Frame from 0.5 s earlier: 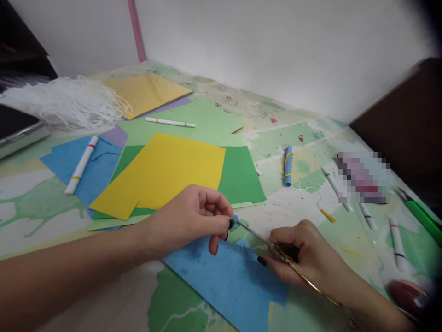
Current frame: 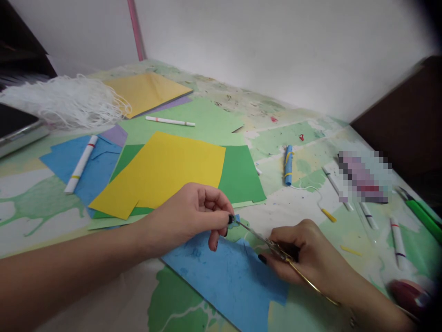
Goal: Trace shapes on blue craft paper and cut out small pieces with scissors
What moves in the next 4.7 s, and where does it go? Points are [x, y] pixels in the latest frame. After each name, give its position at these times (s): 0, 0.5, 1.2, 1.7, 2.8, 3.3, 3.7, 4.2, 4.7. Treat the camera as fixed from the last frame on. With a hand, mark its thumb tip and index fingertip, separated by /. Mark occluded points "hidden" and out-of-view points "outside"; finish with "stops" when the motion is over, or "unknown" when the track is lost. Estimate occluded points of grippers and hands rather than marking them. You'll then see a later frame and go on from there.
right hand: [264, 257]/[291, 268] [264, 254]/[291, 265] [264, 264]/[290, 267] [263, 266]/[293, 266] [260, 266]/[292, 265] [264, 267]/[296, 263] [263, 273]/[294, 267] [262, 279]/[294, 270] [263, 282]/[293, 271]

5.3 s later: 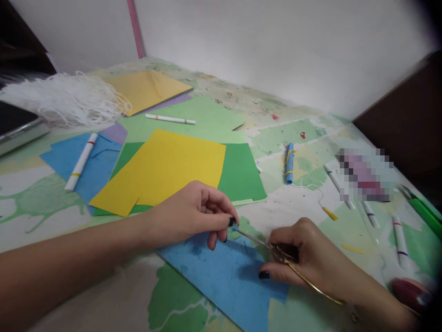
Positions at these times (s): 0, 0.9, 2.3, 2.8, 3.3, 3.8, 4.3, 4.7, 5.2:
gold-handled scissors: [285, 258] [285, 256] [277, 260] [276, 260] [278, 260] [281, 261] [283, 263] [282, 266] [280, 262]
small blue paper piece: [234, 226] [233, 221] [243, 212] [242, 213] [242, 216] [242, 218] [241, 221] [240, 223] [239, 224]
left hand: [233, 221]/[236, 225] [230, 218]/[234, 221] [243, 210]/[235, 218] [241, 211]/[234, 214] [243, 214]/[236, 217] [243, 217]/[236, 217] [239, 223]/[234, 222] [240, 226]/[234, 225] [238, 229]/[233, 225]
right hand: [261, 277]/[291, 267] [260, 272]/[294, 264] [252, 266]/[276, 275] [251, 268]/[280, 277] [251, 262]/[281, 276] [252, 263]/[281, 275] [256, 270]/[283, 282] [256, 275]/[281, 285] [256, 279]/[288, 279]

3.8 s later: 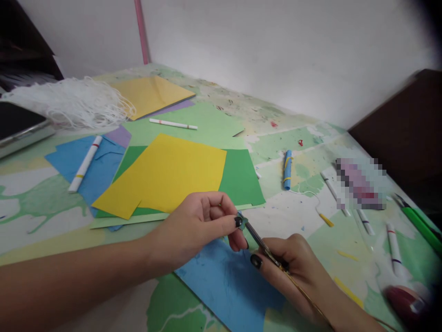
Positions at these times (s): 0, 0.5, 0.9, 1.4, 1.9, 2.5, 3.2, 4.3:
gold-handled scissors: [279, 266] [280, 267] [279, 271] [278, 267] [279, 267] [277, 266] [277, 266] [283, 257]
small blue paper piece: [242, 222] [241, 225] [240, 227] [239, 229] [240, 229] [238, 231] [236, 228] [234, 220]
left hand: [243, 222]/[236, 222] [239, 228]/[234, 226] [239, 231]/[235, 230] [238, 233]/[234, 229] [239, 232]/[234, 231] [239, 235]/[233, 229] [236, 231]/[229, 225] [233, 224]/[231, 218]
right hand: [251, 268]/[278, 279] [254, 274]/[281, 287] [254, 279]/[278, 290] [254, 283]/[285, 284] [253, 273]/[286, 281] [252, 271]/[285, 281] [251, 270]/[283, 279] [258, 261]/[288, 271]

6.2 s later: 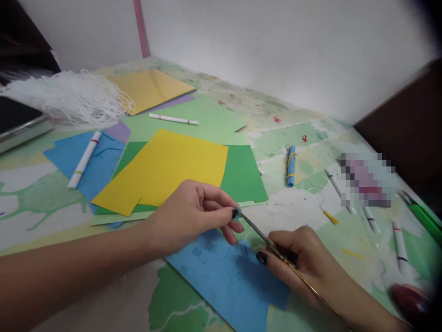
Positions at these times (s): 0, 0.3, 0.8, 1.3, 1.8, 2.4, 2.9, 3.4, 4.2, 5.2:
gold-handled scissors: [285, 260] [285, 260] [285, 260] [286, 261] [286, 262] [285, 262] [287, 261] [292, 264] [289, 269] [287, 266]
small blue paper piece: [238, 214] [238, 214] [237, 216] [237, 221] [235, 222] [234, 223] [235, 217] [236, 221] [235, 233] [233, 232]
left hand: [241, 213]/[239, 216] [241, 213]/[239, 216] [239, 213]/[240, 216] [236, 217]/[245, 221] [233, 217]/[245, 223] [233, 218]/[243, 223] [233, 211]/[240, 214] [229, 212]/[245, 221] [234, 224]/[247, 234] [229, 221]/[245, 232]
right hand: [259, 262]/[291, 273] [258, 260]/[289, 273] [258, 259]/[291, 273] [260, 264]/[295, 271] [259, 263]/[292, 272] [259, 266]/[292, 273] [262, 272]/[294, 272] [266, 277]/[296, 278] [265, 274]/[289, 286] [264, 281]/[297, 276]

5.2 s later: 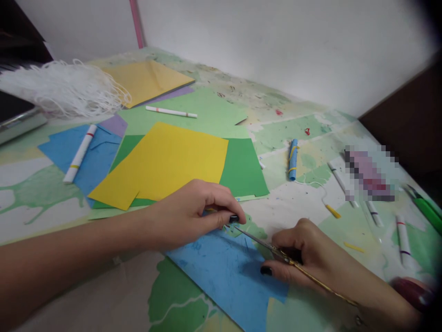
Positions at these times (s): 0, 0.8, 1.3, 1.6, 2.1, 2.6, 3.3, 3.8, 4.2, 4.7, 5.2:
gold-handled scissors: [289, 260] [292, 245] [280, 262] [283, 256] [279, 262] [279, 260] [280, 260] [280, 262] [286, 246] [284, 248] [284, 248]
small blue paper piece: [233, 226] [231, 205] [247, 209] [247, 212] [246, 213] [243, 212] [240, 217] [235, 220] [233, 219] [234, 217] [233, 208]
left hand: [229, 215]/[245, 226] [232, 202]/[240, 202] [249, 206]/[243, 200] [250, 207]/[239, 199] [248, 208]/[233, 202] [246, 208]/[230, 202] [244, 213]/[226, 203] [240, 217]/[225, 206] [234, 215]/[223, 203] [237, 212]/[227, 199] [231, 210]/[225, 200]
right hand: [265, 274]/[299, 270] [265, 245]/[295, 255] [252, 261]/[282, 271] [254, 267]/[282, 271] [252, 273]/[284, 275] [252, 257]/[282, 275] [253, 253]/[283, 274] [253, 257]/[288, 276] [259, 237]/[286, 259] [258, 239]/[285, 259] [258, 242]/[286, 261]

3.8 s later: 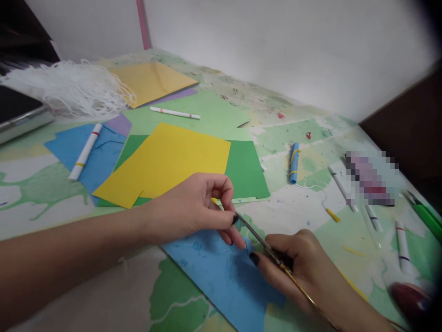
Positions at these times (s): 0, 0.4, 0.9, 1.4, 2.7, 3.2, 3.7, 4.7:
gold-handled scissors: [280, 264] [287, 248] [284, 250] [284, 250] [280, 256] [280, 259] [280, 259] [284, 259]
small blue paper piece: [238, 220] [236, 220] [237, 218] [235, 209] [241, 205] [241, 206] [240, 208] [238, 209]
left hand: [242, 219]/[228, 207] [237, 216]/[226, 204] [240, 213]/[230, 200] [234, 211]/[228, 201] [245, 207]/[230, 199] [245, 208]/[230, 201] [243, 210]/[229, 202] [239, 210]/[230, 203]
right hand: [254, 258]/[289, 278] [260, 239]/[286, 261] [259, 241]/[286, 261] [259, 244]/[286, 263] [251, 254]/[283, 271] [252, 252]/[284, 273] [253, 252]/[284, 271] [256, 251]/[292, 269]

